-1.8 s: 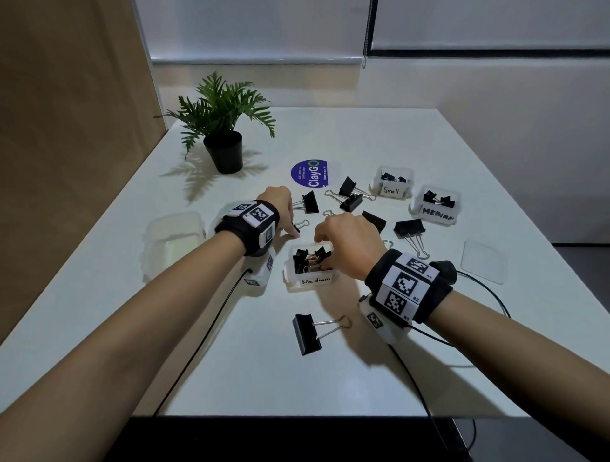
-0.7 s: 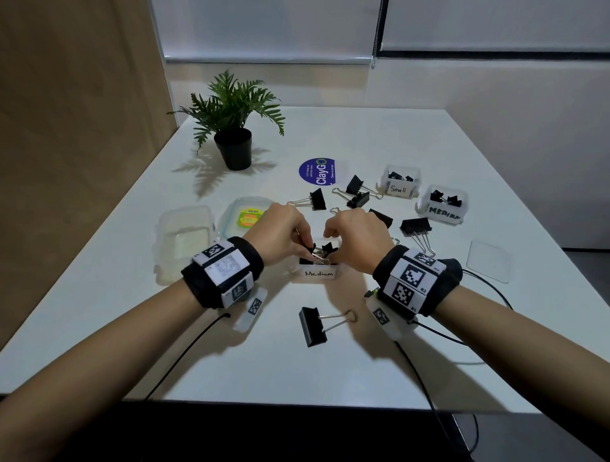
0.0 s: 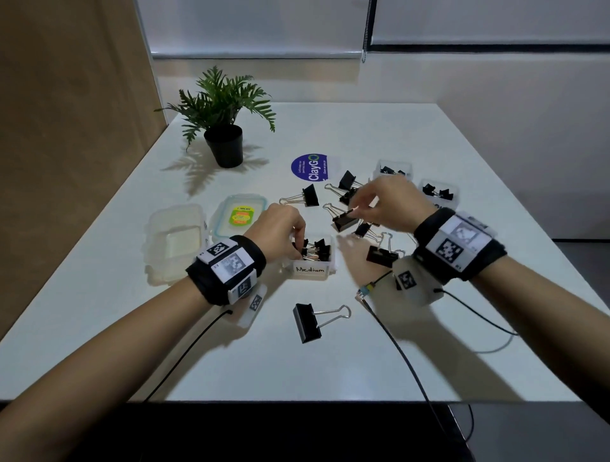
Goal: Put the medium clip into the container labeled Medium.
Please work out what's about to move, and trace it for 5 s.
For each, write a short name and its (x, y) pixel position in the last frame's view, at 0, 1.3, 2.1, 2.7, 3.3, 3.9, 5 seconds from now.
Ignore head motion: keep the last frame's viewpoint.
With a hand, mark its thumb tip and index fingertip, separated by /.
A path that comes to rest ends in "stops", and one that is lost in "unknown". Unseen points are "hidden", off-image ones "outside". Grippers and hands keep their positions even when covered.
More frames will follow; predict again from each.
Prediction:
small clear container labeled Medium: (311, 258) (311, 258) (311, 258) (311, 258) (311, 258) (316, 253) (391, 183)
medium black binder clip: (363, 230) hidden (372, 216) (320, 244) (324, 243) (325, 242) hidden
large black binder clip: (344, 221) (338, 208) stops
left hand: (296, 259)/(299, 252) (296, 261)/(298, 254) (302, 259)/(304, 247) (297, 251)/(303, 241) (302, 255)/(304, 248) (309, 267)/(302, 251) (366, 209)/(356, 176)
right hand: (350, 213)/(351, 210) (354, 231)/(359, 222) (362, 215)/(365, 207) (315, 239)/(310, 235) (323, 257)/(330, 257) (335, 262)/(336, 260) (397, 196)/(396, 165)

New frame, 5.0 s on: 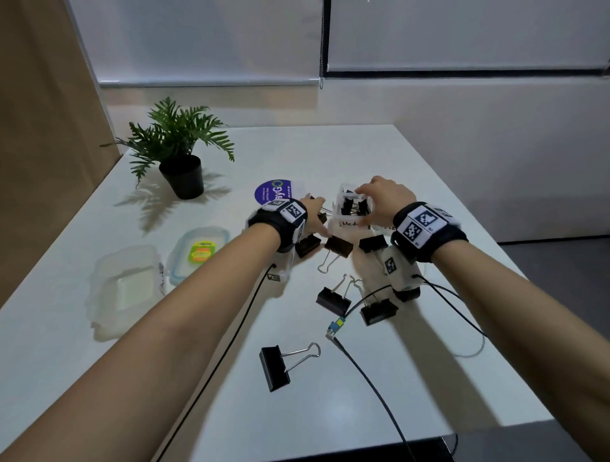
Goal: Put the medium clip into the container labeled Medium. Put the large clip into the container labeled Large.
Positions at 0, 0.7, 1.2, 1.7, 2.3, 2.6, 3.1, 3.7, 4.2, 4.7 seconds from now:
small clear container labeled Medium: (353, 210) (350, 224) stops
clear container labeled LARGE: (127, 289) (127, 289) hidden hidden (275, 299) (276, 310) (259, 321) stops
large black binder clip: (334, 302) (334, 302) (334, 302) (334, 302) (334, 302) (334, 302) (337, 307) (341, 313) (254, 253) (257, 296)
large black binder clip: (378, 311) (378, 311) (378, 311) (378, 311) (378, 311) (378, 311) (412, 331) (408, 305) (350, 254) (330, 260)
left hand: (331, 236)/(319, 203) (293, 233)/(281, 205) (190, 255)/(170, 233) (162, 240)/(172, 219) (290, 272)/(321, 233) (294, 291)/(314, 260) (359, 295)/(350, 285) (359, 316)/(354, 287) (266, 275)/(264, 239) (256, 294)/(263, 260)
right hand: (359, 222)/(357, 191) (362, 234)/(360, 208) (380, 266)/(377, 244) (396, 282)/(388, 271) (428, 275)/(422, 271) (418, 292)/(423, 279) (390, 323)/(416, 302) (392, 302)/(400, 286) (341, 235)/(362, 238) (320, 250)/(326, 242)

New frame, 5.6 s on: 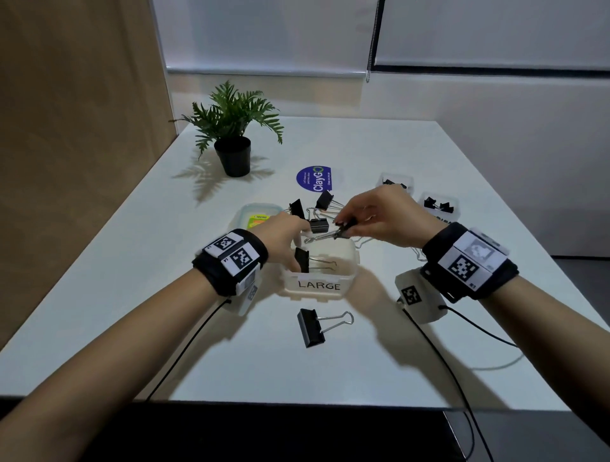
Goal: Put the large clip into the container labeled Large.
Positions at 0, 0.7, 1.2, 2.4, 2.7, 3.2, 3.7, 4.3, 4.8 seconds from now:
large black binder clip: (345, 227) (335, 259) stops
large black binder clip: (318, 226) (318, 226) (318, 226) (317, 226) (297, 231) (292, 226) (304, 233) (305, 259) (297, 254)
large black binder clip: (346, 216) (346, 216) (346, 216) (344, 220) (349, 224) (352, 226) stops
left hand: (299, 271)/(307, 238) (295, 268)/(307, 238) (298, 270)/(308, 238) (323, 218)/(324, 211) (322, 234)/(309, 217) (298, 230)/(304, 198) (300, 247)/(315, 220) (298, 265)/(310, 257) (294, 260)/(304, 251)
right hand: (346, 235)/(339, 224) (348, 245)/(343, 253) (348, 256)/(336, 249) (354, 219)/(350, 218) (350, 233)/(348, 215) (357, 231)/(351, 215) (356, 232)/(354, 221) stops

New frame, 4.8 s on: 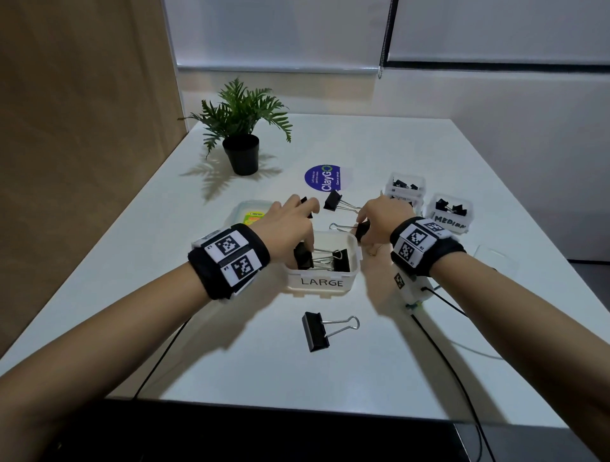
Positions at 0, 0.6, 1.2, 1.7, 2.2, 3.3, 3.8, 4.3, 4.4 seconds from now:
large black binder clip: (362, 230) (359, 240) (343, 248) (339, 250) (339, 251) (338, 247) stops
left hand: (300, 262)/(311, 253) (295, 265)/(309, 244) (298, 265)/(311, 242) (301, 263)/(316, 246) (299, 264)/(314, 242) (310, 262)/(302, 235) (306, 263)/(310, 222) (308, 263)/(313, 228) (312, 259)/(312, 230)
right hand: (365, 235)/(361, 224) (363, 251)/(352, 230) (341, 255)/(335, 236) (347, 248)/(352, 245) (344, 250)/(335, 239) (337, 257)/(342, 235) (341, 257)/(338, 228) (337, 261)/(336, 223) (336, 262)/(336, 221)

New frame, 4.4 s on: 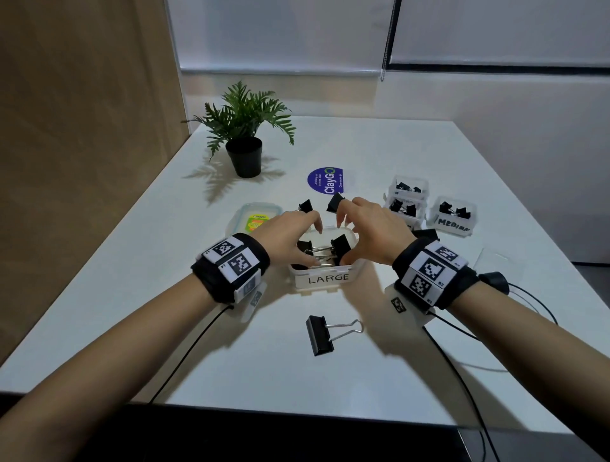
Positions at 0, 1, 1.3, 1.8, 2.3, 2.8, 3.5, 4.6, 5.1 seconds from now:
large black binder clip: (305, 249) (304, 261) (304, 261) (304, 261) (304, 261) hidden hidden hidden hidden
large black binder clip: (340, 248) (345, 264) (345, 264) (345, 264) (345, 264) (345, 264) (345, 264) (345, 264) hidden
large black binder clip: (319, 335) (313, 338) (305, 338) (304, 338) (312, 246) (310, 259) (309, 267) (311, 261) (308, 260)
large black binder clip: hidden (387, 246) (392, 254) (405, 253) (377, 205) (359, 235) (348, 243) (349, 244) (338, 250)
left hand: (316, 263)/(316, 233) (325, 350)/(324, 305) (321, 334)/(323, 306) (312, 359)/(318, 325) (320, 233)/(315, 233) (317, 262)/(314, 259) (323, 265)/(313, 265) (315, 266)/(313, 263) (307, 272)/(316, 257)
right hand: (340, 266)/(340, 224) (392, 261)/(378, 229) (396, 267)/(390, 249) (401, 251)/(395, 246) (369, 209)/(366, 208) (346, 224)/(350, 221) (331, 250)/(340, 245) (334, 252)/(341, 247) (338, 264)/(329, 264)

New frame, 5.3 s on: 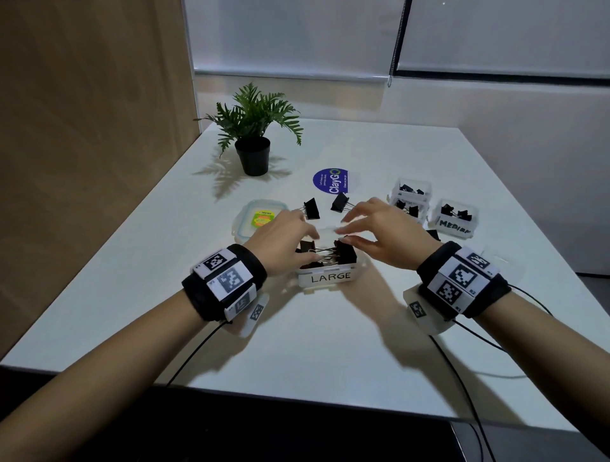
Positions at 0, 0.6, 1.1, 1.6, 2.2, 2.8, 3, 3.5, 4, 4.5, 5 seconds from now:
large black binder clip: (311, 209) (311, 209) (311, 209) (311, 209) (313, 211) (311, 216) (308, 222) (313, 229) (305, 247) stops
large black binder clip: (339, 202) (339, 202) (339, 202) (339, 202) (338, 202) (348, 216) (349, 221) (364, 224) (371, 230) (348, 229) (349, 243)
left hand: (322, 255)/(318, 237) (316, 263)/(304, 206) (320, 261)/(309, 202) (312, 226)/(315, 191) (325, 202)/(312, 196) (320, 223)/(307, 203) (309, 224)/(308, 208) (318, 242)/(318, 216) (321, 259)/(309, 246) (313, 259)/(305, 236) (316, 277)/(311, 228)
right hand: (341, 240)/(333, 230) (340, 260)/(350, 210) (345, 256)/(356, 202) (347, 215)/(347, 183) (353, 213)/(335, 198) (344, 220)/(348, 204) (345, 224)/(345, 214) (353, 229)/(360, 224) (370, 230)/(373, 214) (351, 245)/(339, 211) (370, 233)/(361, 204)

